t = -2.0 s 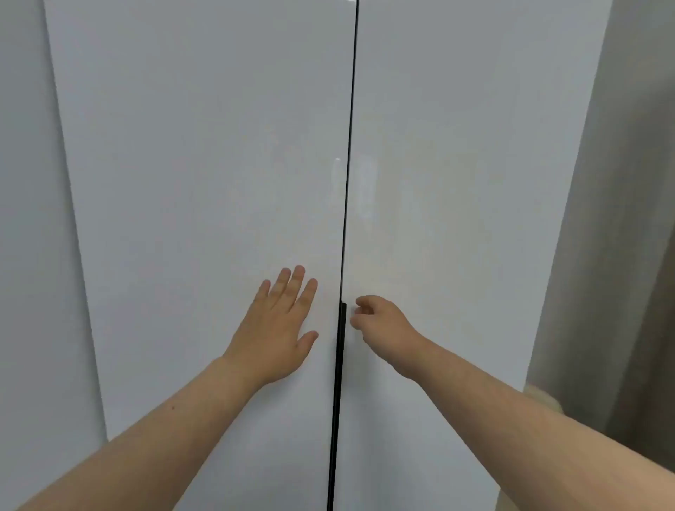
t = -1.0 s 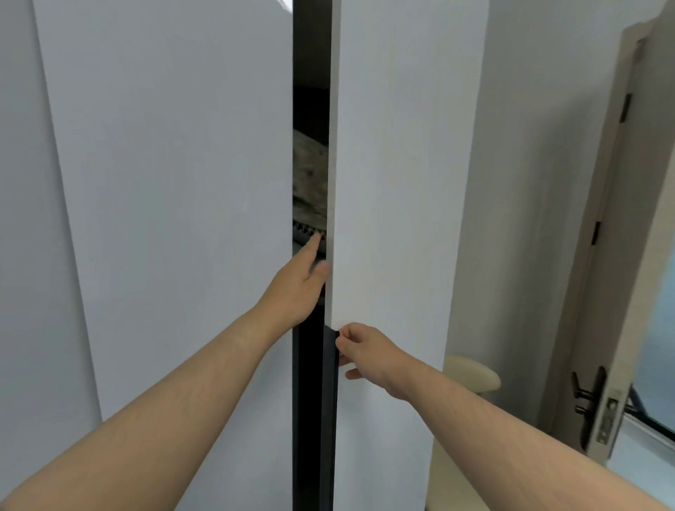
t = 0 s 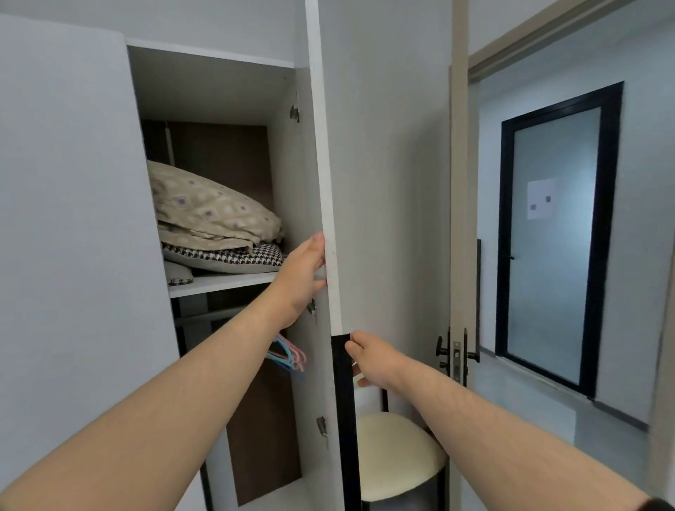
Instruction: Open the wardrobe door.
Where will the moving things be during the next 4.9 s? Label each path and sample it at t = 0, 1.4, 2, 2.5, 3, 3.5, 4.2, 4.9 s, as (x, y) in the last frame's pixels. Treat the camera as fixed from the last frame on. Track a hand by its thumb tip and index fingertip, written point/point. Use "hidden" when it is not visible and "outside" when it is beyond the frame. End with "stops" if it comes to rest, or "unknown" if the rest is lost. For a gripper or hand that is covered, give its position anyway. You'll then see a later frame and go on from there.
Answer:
white wardrobe door with black handle: (331, 306) (376, 265) stops
plain white wardrobe door: (79, 306) (79, 306) (79, 306) (59, 288) (28, 295) outside outside outside
left hand: (327, 232)/(349, 234) (167, 283)/(132, 252) (173, 271)/(136, 239) (165, 284)/(133, 245) (116, 290)/(66, 246) (6, 323)/outside outside outside
right hand: (349, 344)/(342, 355) (244, 315)/(234, 291) (201, 288)/(208, 288) (205, 290)/(207, 283) (184, 256)/(175, 261) (13, 149)/outside outside outside

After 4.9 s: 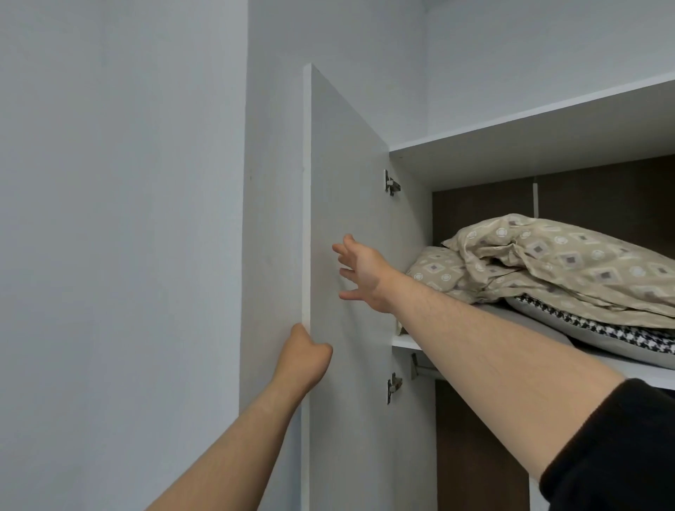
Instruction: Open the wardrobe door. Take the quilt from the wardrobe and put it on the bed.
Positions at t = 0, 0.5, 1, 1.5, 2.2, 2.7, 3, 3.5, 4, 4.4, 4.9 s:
plain white wardrobe door: (348, 369) (340, 344) stops
plump beige diamond-patterned pillow: (564, 261) (564, 261) (564, 261) (564, 261) (564, 261) (577, 268) (576, 274) (567, 272) (551, 255) (552, 278) (626, 456)
left hand: (324, 350)/(320, 339) (427, 308)/(426, 293) (571, 311)/(585, 307) (537, 266)/(535, 257) (532, 211)/(508, 209) (519, 234)/(493, 242) (518, 245)/(483, 252) (510, 252)/(482, 260) (499, 234)/(479, 242) (481, 252)/(463, 259) (487, 357)/(467, 365)
right hand: (344, 235)/(332, 248) (508, 284)/(496, 277) outside (674, 296)/(670, 286) outside (651, 253)/(664, 270) (644, 280)/(674, 295) (656, 274)/outside outside outside outside

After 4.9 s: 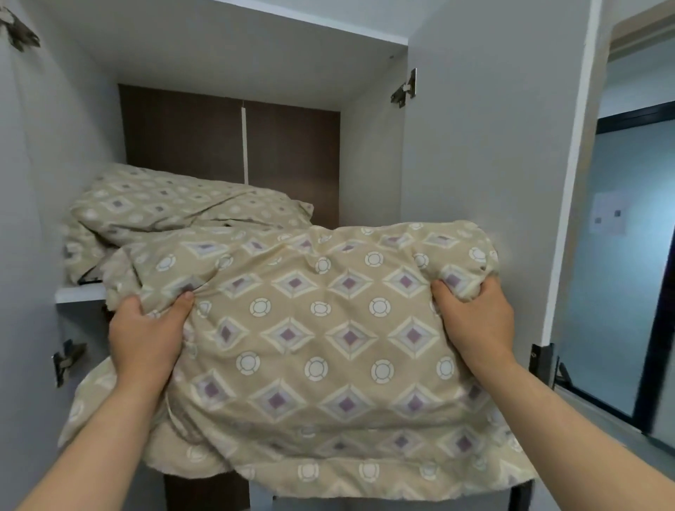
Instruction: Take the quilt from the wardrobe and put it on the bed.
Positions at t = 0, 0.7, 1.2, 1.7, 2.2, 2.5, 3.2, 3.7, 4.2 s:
plump beige diamond-patterned pillow: (311, 353) outside outside hidden hidden hidden hidden hidden hidden
left hand: (190, 290)/(166, 305) (229, 430)/(204, 436) outside unknown
right hand: (438, 278)/(462, 270) outside/(670, 510) unknown

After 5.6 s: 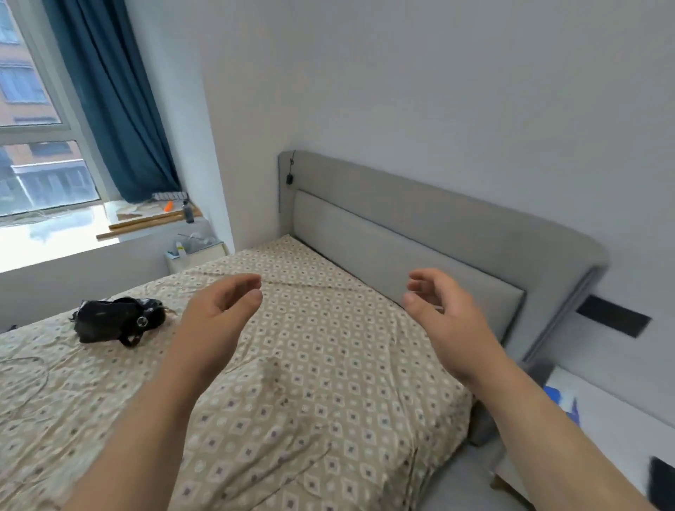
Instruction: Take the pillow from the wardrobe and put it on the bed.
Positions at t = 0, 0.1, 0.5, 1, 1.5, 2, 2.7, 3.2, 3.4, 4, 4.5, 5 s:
left hand: (258, 291)/(264, 273) (312, 291)/(316, 271) (543, 285)/(541, 259) outside unknown
right hand: (401, 294)/(405, 275) (467, 306)/(471, 284) outside outside unknown

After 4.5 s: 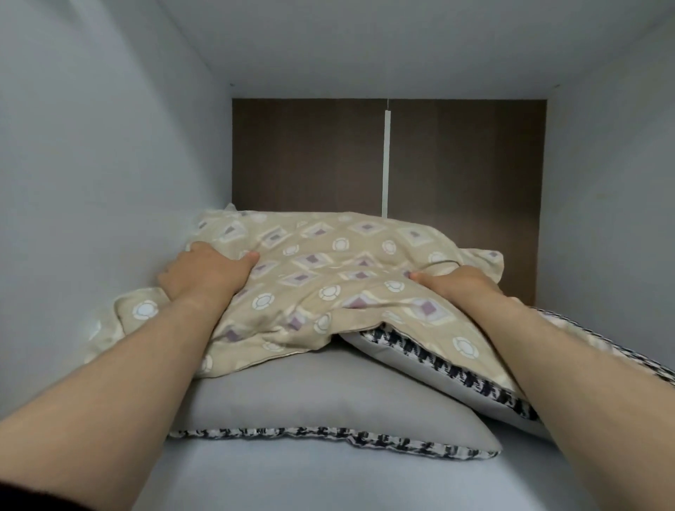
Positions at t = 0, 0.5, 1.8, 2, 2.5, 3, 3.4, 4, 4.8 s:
flat beige diamond-patterned pillow: (327, 282) (337, 270) hidden hidden hidden hidden hidden hidden hidden
left hand: (256, 250)/(206, 263) (243, 231)/(214, 246) unknown
right hand: (405, 273)/(441, 289) (438, 237)/(471, 241) unknown

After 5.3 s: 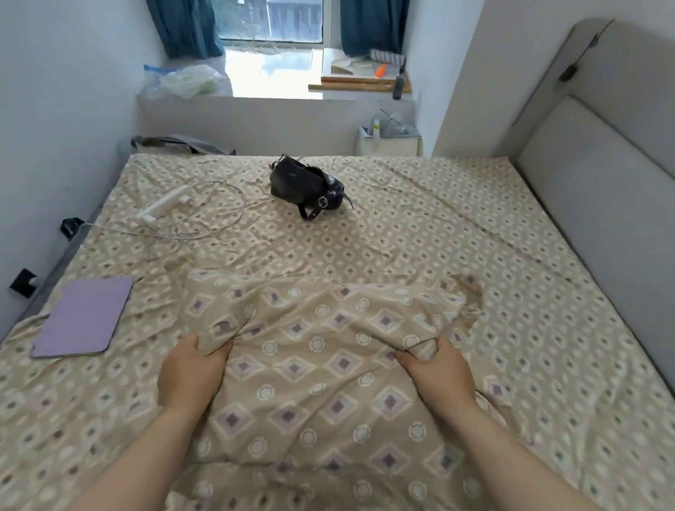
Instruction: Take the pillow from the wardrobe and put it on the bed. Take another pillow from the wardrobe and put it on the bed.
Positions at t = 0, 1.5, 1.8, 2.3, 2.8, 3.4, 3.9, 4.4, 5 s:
flat beige diamond-patterned pillow: (322, 385) (336, 362) (336, 362) hidden hidden hidden hidden hidden hidden
left hand: (230, 330)/(214, 352) (276, 277)/(277, 270) (339, 272)/(348, 261) outside unknown
right hand: (396, 349)/(416, 346) (404, 296)/(421, 286) (544, 349)/(554, 328) unknown

